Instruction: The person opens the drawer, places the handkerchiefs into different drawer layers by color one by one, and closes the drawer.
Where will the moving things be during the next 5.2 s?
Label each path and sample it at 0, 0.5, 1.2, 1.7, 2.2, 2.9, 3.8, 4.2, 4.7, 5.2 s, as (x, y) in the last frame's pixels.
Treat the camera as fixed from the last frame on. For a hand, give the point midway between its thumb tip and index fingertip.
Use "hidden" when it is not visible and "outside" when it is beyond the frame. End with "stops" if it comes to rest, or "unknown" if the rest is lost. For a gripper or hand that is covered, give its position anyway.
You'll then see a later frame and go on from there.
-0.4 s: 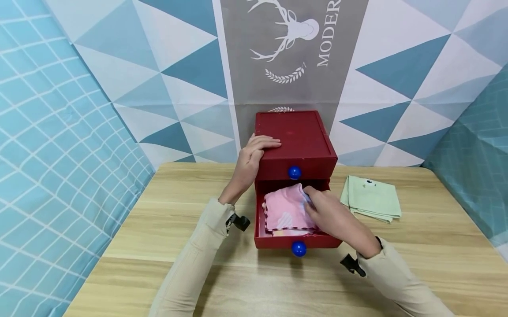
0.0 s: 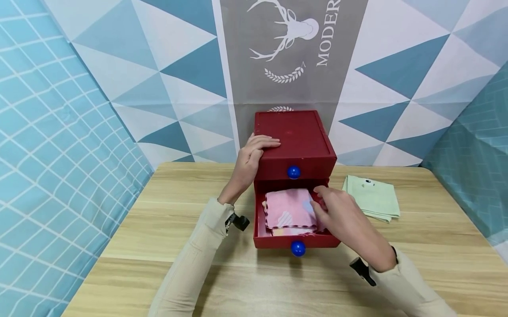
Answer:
red drawer with blue knob: (298, 241) (298, 241) (298, 240) (299, 237) (298, 228) (297, 219) (294, 202) (292, 192) stops
right hand: (309, 200) (307, 265) (283, 261) (277, 254) (274, 240) (274, 232) (272, 214) (272, 204) (273, 199) (279, 204)

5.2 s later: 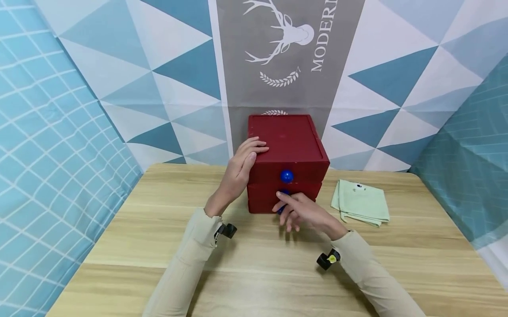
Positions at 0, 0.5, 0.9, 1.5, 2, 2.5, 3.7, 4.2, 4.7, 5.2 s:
red drawer with blue knob: (278, 206) (278, 206) (282, 206) (281, 206) (282, 209) (282, 215) (287, 242) (288, 262) stops
right hand: (272, 207) (279, 218) (274, 219) (276, 220) (276, 223) (278, 232) (283, 263) (290, 288) (296, 296) (319, 255)

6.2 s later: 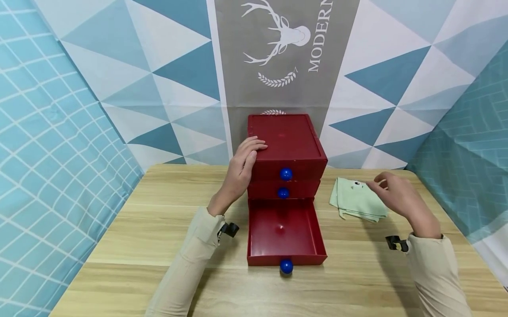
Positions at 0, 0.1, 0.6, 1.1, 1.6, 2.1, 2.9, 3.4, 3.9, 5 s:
light green handkerchief: (358, 199) (358, 199) (358, 199) (355, 203) (357, 200) (359, 198) (366, 195) (367, 196) (366, 202) (348, 209)
right hand: (368, 184) (372, 184) (382, 201) (371, 205) (371, 197) (375, 188) (377, 178) (377, 174) (371, 179) (352, 191)

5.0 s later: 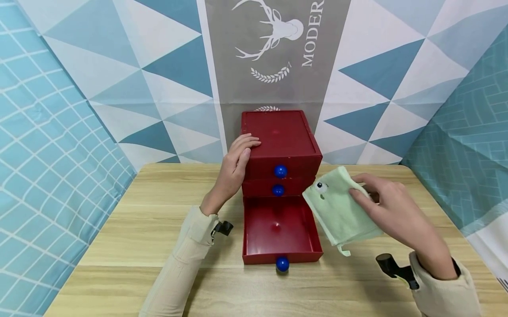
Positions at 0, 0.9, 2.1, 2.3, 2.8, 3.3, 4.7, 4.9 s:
light green handkerchief: (341, 208) (311, 209) (276, 218) (276, 220) (274, 225) stops
right hand: (346, 188) (320, 193) (278, 207) (280, 212) (287, 221) (287, 216) (279, 294) (274, 287)

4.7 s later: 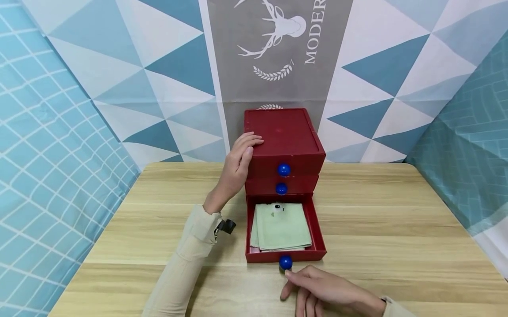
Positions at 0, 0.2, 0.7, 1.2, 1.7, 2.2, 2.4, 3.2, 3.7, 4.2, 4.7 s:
red drawer with blue knob: (286, 256) (286, 256) (285, 256) (284, 255) (284, 249) (283, 240) (284, 237) (283, 227) (280, 214) (278, 201) hidden
right hand: (282, 293) (277, 286) (274, 272) (272, 272) (274, 263) (274, 254) (274, 250) (273, 239) (272, 226) (272, 211) unknown

